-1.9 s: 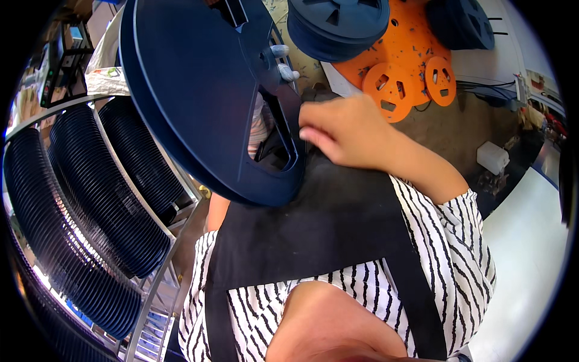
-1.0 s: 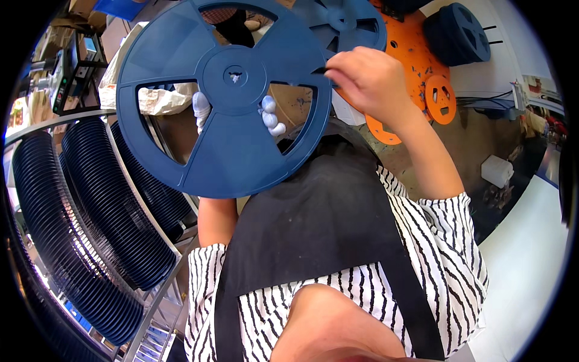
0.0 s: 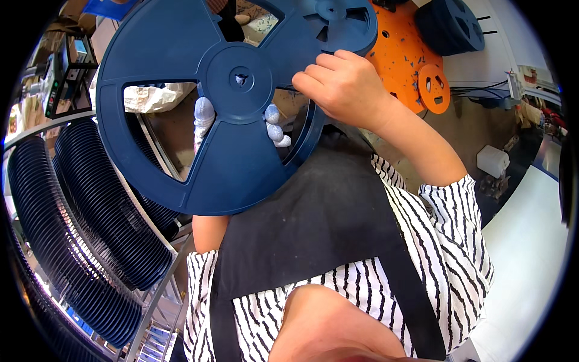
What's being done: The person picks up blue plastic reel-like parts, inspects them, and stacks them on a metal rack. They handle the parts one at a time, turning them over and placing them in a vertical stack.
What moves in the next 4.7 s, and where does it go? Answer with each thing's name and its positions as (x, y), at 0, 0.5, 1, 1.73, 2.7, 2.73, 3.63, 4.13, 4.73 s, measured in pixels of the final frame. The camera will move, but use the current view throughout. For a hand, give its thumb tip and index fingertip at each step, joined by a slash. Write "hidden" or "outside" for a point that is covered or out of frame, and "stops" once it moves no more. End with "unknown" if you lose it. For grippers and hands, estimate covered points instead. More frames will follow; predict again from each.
blue plastic reel: hidden hidden (205, 78) (223, 96) (269, 55) (276, 53) (337, 14) stops
small trimming knife: (293, 89) (308, 81) (325, 72) (279, 132) (376, 105) (380, 107) (381, 73) hidden hidden
right hand: (315, 85)/(310, 84) (317, 89)/(313, 88) (318, 74)/(325, 72) (279, 129)/(293, 125) (377, 81)/(371, 86) (380, 85)/(375, 90) (381, 73)/(385, 71) (334, 79)/(331, 54) (372, 84)/(366, 60)

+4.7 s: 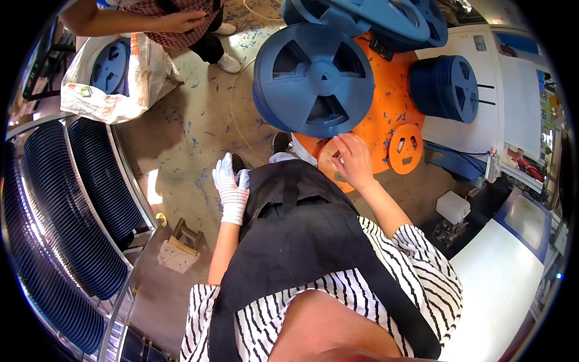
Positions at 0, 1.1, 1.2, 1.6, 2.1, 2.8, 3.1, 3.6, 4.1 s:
thick stack of blue plastic reels: hidden (328, 79) (328, 79) (332, 76) (344, 80) (340, 85) (338, 94) (151, 167) (146, 207)
left hand: (244, 172)/(228, 154) (257, 169)/(240, 150) (257, 169)/(241, 150) (264, 164)/(251, 144) (260, 182)/(244, 166) (231, 192)/(217, 177) (212, 190)/(197, 177) (183, 217)/(159, 217) (176, 252)/(172, 252)
right hand: (336, 158)/(336, 136) (317, 136)/(310, 116) (324, 142)/(317, 120) (319, 138)/(318, 117) (313, 130)/(315, 104) (309, 140)/(318, 122) (299, 170)/(308, 150) (133, 168)/(136, 172) (126, 180)/(133, 200)

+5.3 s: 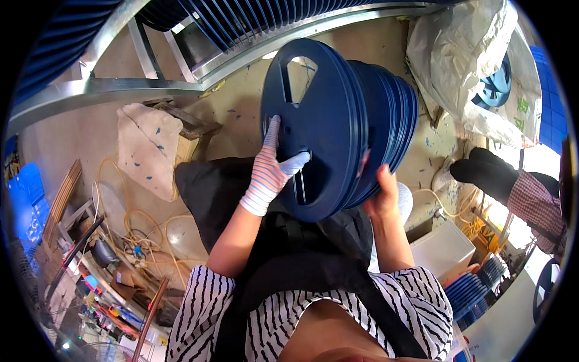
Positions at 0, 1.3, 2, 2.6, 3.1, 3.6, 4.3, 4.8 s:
thick stack of blue plastic reels: (380, 131) (369, 135) (379, 154) (386, 152) (365, 159) (363, 155) (360, 156) (344, 154)
small bunch of blue plastic reels: (309, 129) (216, 167) (282, 137) (217, 138) (185, 71) (220, 125) (203, 66) (220, 31)
left hand: (306, 157)/(278, 119) (218, 175)/(241, 145) (314, 160)/(320, 135) (243, 147)/(238, 124) (192, 67)/(202, 59) (225, 127)/(244, 119) (209, 69)/(219, 69) (221, 34)/(216, 28)
right hand: (392, 162)/(360, 158) (440, 180)/(420, 179) (378, 196)/(356, 172) (425, 161)/(408, 149) (402, 167)/(384, 159) (386, 160)/(368, 150) (391, 163)/(375, 157) (375, 161)/(360, 157)

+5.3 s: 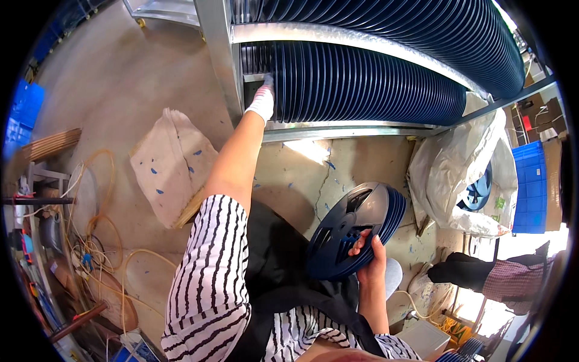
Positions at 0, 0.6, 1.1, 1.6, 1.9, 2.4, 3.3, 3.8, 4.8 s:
thick stack of blue plastic reels: (356, 230) (366, 224) (365, 206) (372, 209) (380, 219) (380, 214) (391, 226) (390, 221) (428, 224)
small bunch of blue plastic reels: hidden hidden hidden hidden hidden hidden (310, 188) (280, 188) (374, 232)
left hand: (275, 76)/(282, 83) (271, 84)/(271, 94) (252, 180)/(256, 161) (316, 205)/(319, 183) (377, 247)/(393, 231) (326, 210)/(323, 193) (294, 200)/(330, 192) (254, 218)/(289, 188) (357, 253)/(359, 216)
right hand: (377, 236)/(364, 232) (410, 246)/(382, 242) (426, 246)/(412, 246) (428, 251)/(412, 249) (429, 262)/(406, 260) (436, 255)/(419, 252) (439, 253)/(420, 243) (439, 266)/(427, 263) (426, 262)/(408, 238)

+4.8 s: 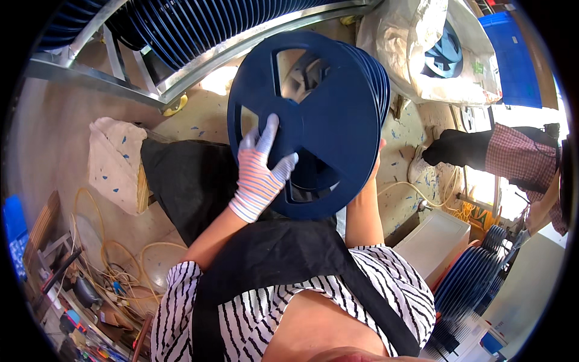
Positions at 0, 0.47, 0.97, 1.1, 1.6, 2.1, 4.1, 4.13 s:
thick stack of blue plastic reels: (373, 95) (393, 90) (355, 121) (361, 122) (373, 133) (416, 126) (330, 121) (322, 124)
small bunch of blue plastic reels: (303, 127) (294, 135) (315, 192) (324, 200) (332, 200) (316, 153) (265, 119) (242, 120)
left hand: (295, 157)/(275, 115) (288, 186)/(277, 150) (341, 90)/(328, 38) (352, 89)/(343, 50) (277, 45)/(279, 44) (190, 109)/(172, 87) (264, 146)/(240, 109) (242, 142)/(227, 110)
right hand: (391, 143)/(351, 119) (390, 159)/(372, 134) (415, 199)/(406, 167) (421, 203)/(414, 192) (423, 213)/(417, 199) (417, 176)/(403, 152) (360, 137)/(342, 137) (381, 140)/(354, 138)

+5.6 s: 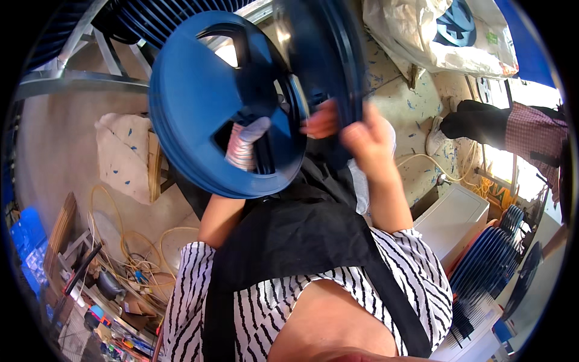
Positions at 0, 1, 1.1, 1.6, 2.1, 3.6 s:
thick stack of blue plastic reels: (324, 72) (386, 85) (386, 80) (368, 71) (358, 75) (356, 94)
small bunch of blue plastic reels: (231, 104) (172, 135) (165, 138) (175, 129) (192, 119) (197, 113)
left hand: (266, 119)/(271, 93) (160, 186)/(182, 121) (157, 187)/(177, 121) (171, 153)/(196, 112) (220, 131)/(223, 105) (201, 135)/(228, 107)
right hand: (348, 125)/(328, 101) (463, 144)/(456, 129) (460, 141)/(456, 127) (455, 126)/(446, 110) (459, 130)/(438, 111) (423, 103)/(396, 89)

